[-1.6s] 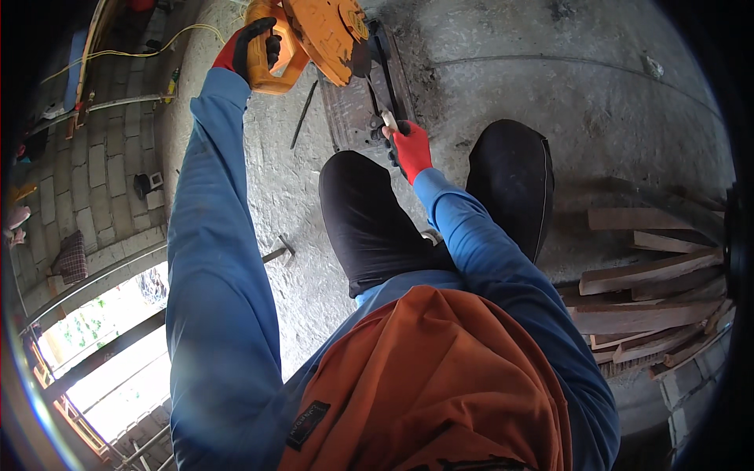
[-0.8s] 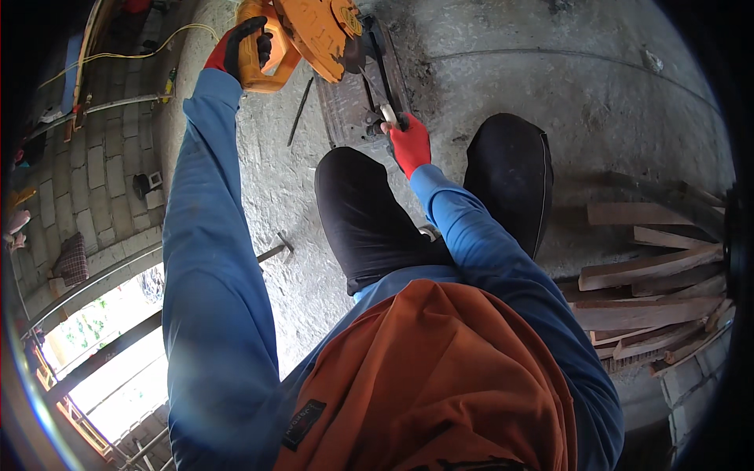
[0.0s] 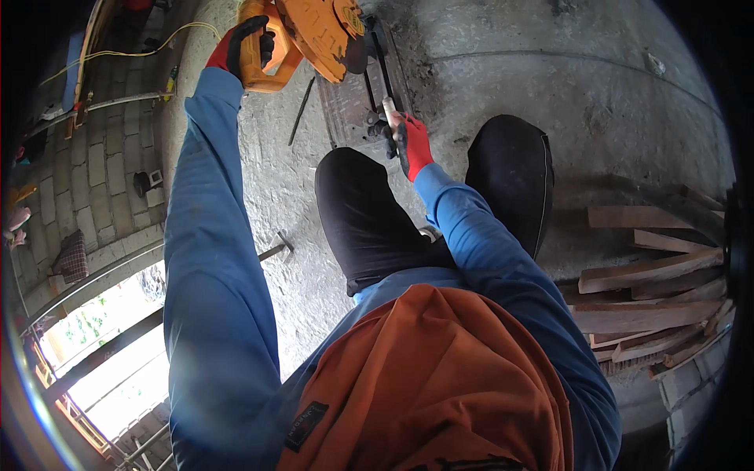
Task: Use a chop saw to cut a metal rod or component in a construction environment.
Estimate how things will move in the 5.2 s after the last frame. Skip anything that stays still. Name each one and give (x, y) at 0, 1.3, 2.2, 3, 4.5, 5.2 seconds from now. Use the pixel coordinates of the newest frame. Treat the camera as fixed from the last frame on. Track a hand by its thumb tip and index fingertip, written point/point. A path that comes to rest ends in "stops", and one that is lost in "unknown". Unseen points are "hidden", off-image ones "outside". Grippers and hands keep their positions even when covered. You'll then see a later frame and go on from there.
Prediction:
knife with pale wooden handle: (386, 104) (443, 90) (430, 72) (423, 37) (421, 34) outside
left hand: (259, 22)/(269, 29) (263, 21)/(267, 32) (270, 24)/(276, 36) (281, 23)/(280, 34) (288, 32)/(280, 45) (286, 29)/(282, 48)
right hand: (392, 112)/(386, 120) (456, 130)/(424, 146) (439, 94)/(439, 82) (455, 87)/(456, 66) (451, 77)/(430, 65) (427, 44)/(389, 40)

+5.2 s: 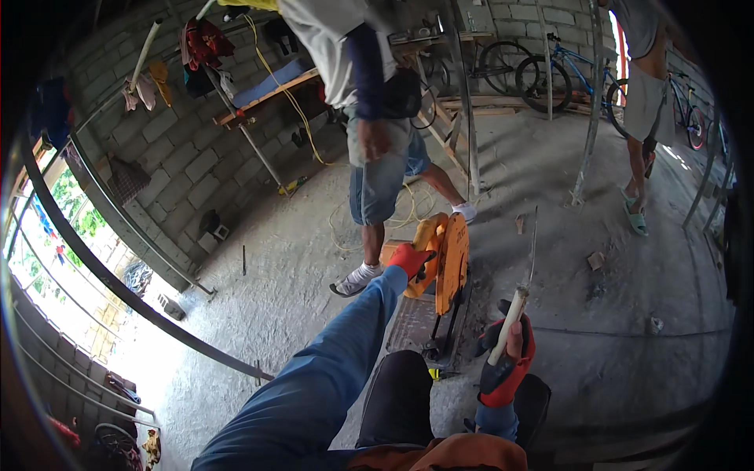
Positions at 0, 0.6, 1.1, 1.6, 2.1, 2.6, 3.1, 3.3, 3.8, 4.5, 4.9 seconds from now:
knife with pale wooden handle: (521, 294) (514, 296) (510, 305) (502, 310) (498, 314) (492, 342) (479, 379) (480, 380) (488, 379) (489, 381) (487, 386)
left hand: (435, 252)/(421, 260) (433, 249)/(421, 256) (435, 249)/(423, 258) (433, 248)/(421, 258) (429, 248)/(419, 257) (452, 302)/(467, 297) (467, 347)/(470, 344) (467, 348)/(472, 345) (471, 352)/(478, 348) (476, 353)/(483, 349) (485, 356)/(488, 351)
right hand: (523, 323)/(505, 311) (524, 326)/(499, 338) (521, 335)/(492, 330) (510, 338)/(488, 330) (495, 343)/(497, 332) (492, 371)/(491, 361) (483, 403)/(476, 395) (484, 404)/(475, 397) (497, 404)/(476, 398) (494, 402)/(476, 402) (498, 403)/(468, 407)

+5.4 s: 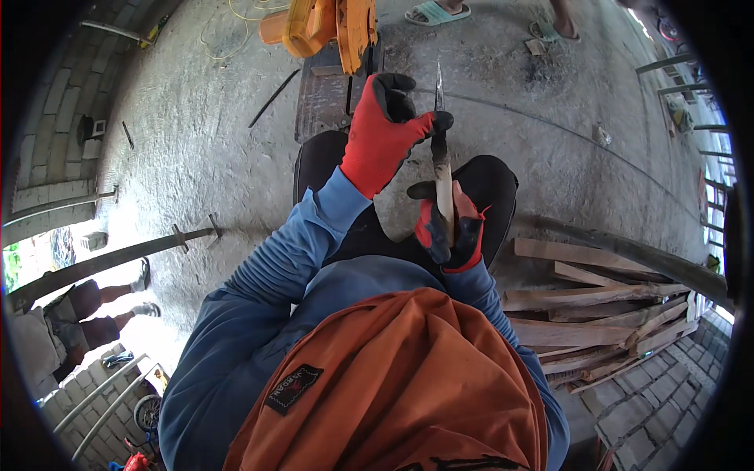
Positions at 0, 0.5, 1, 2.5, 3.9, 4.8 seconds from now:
knife with pale wooden handle: (441, 155) (444, 157) (435, 149) (387, 100) (343, 104) (347, 105)
left hand: (442, 120)/(408, 93) (321, 71)/(310, 49) (296, 1)/(287, 5) (307, 0)/(312, 4) stops
right hand: (464, 184)/(418, 194) (463, 180)/(424, 183) (454, 174)/(422, 181) (387, 101)/(378, 115) (336, 110)/(331, 117) (341, 109)/(335, 119)

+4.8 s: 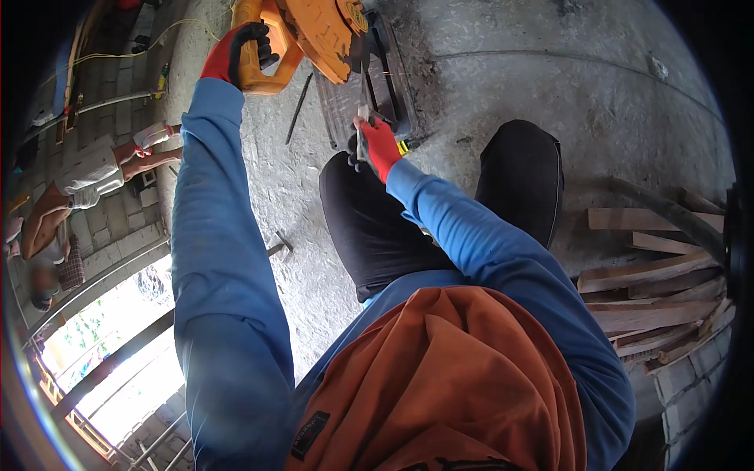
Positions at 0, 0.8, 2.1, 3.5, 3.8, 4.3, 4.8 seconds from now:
knife with pale wooden handle: (363, 110) (357, 114) (363, 113) (363, 115) (365, 116) (364, 89) (361, 114)
right hand: (357, 117)/(356, 128) (350, 123)/(351, 134) (355, 124)/(356, 134) (358, 127)/(359, 141) (359, 128)/(361, 141) (355, 100)/(357, 109) (354, 124)/(354, 135)

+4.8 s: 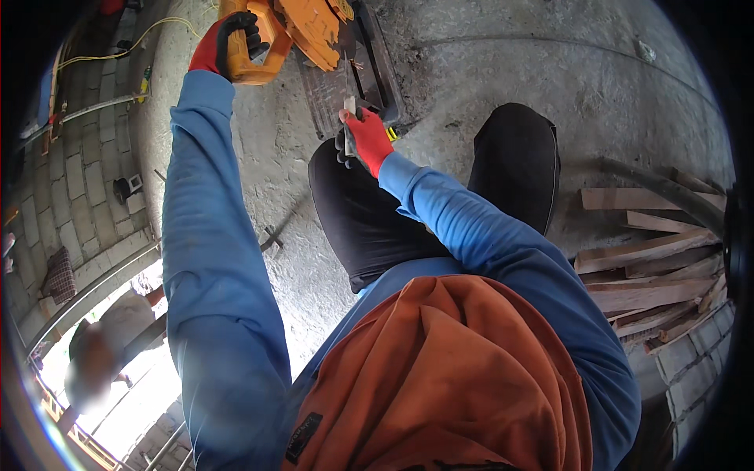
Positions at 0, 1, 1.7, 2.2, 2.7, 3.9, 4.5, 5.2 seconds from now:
knife with pale wooden handle: (349, 100) (352, 78) (350, 102) (348, 78) (349, 93) (352, 96) (355, 104) (355, 77)
right hand: (342, 111)/(342, 122) (344, 85)/(345, 96) (343, 111)/(345, 122) (339, 85)/(340, 97) (342, 98)/(344, 111) (343, 103)/(345, 115) (346, 114)/(349, 126) (344, 86)/(347, 93)

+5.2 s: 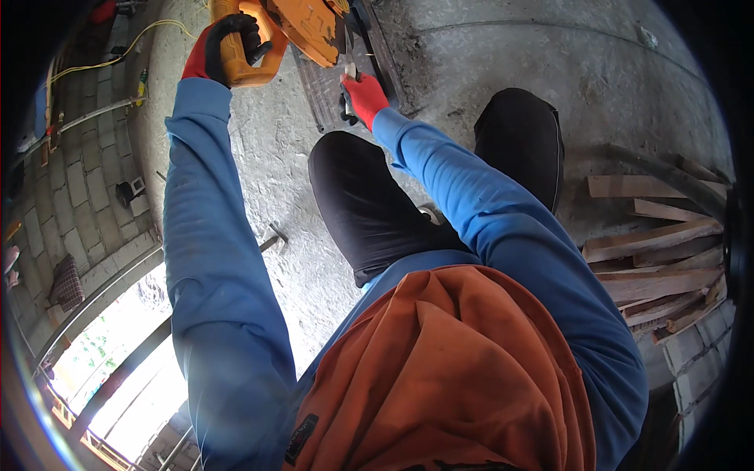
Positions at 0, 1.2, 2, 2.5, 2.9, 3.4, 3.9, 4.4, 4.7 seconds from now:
knife with pale wooden handle: (350, 68) (350, 103) (348, 99) (348, 99) (349, 89) (350, 94) (351, 89) (344, 77) (349, 68)
right hand: (339, 77)/(343, 85) (345, 115)/(347, 129) (340, 113)/(344, 124) (341, 113)/(343, 127) (340, 102)/(343, 113) (341, 108)/(347, 118) (340, 105)/(342, 113) (333, 90)/(338, 99) (337, 80)/(341, 89)

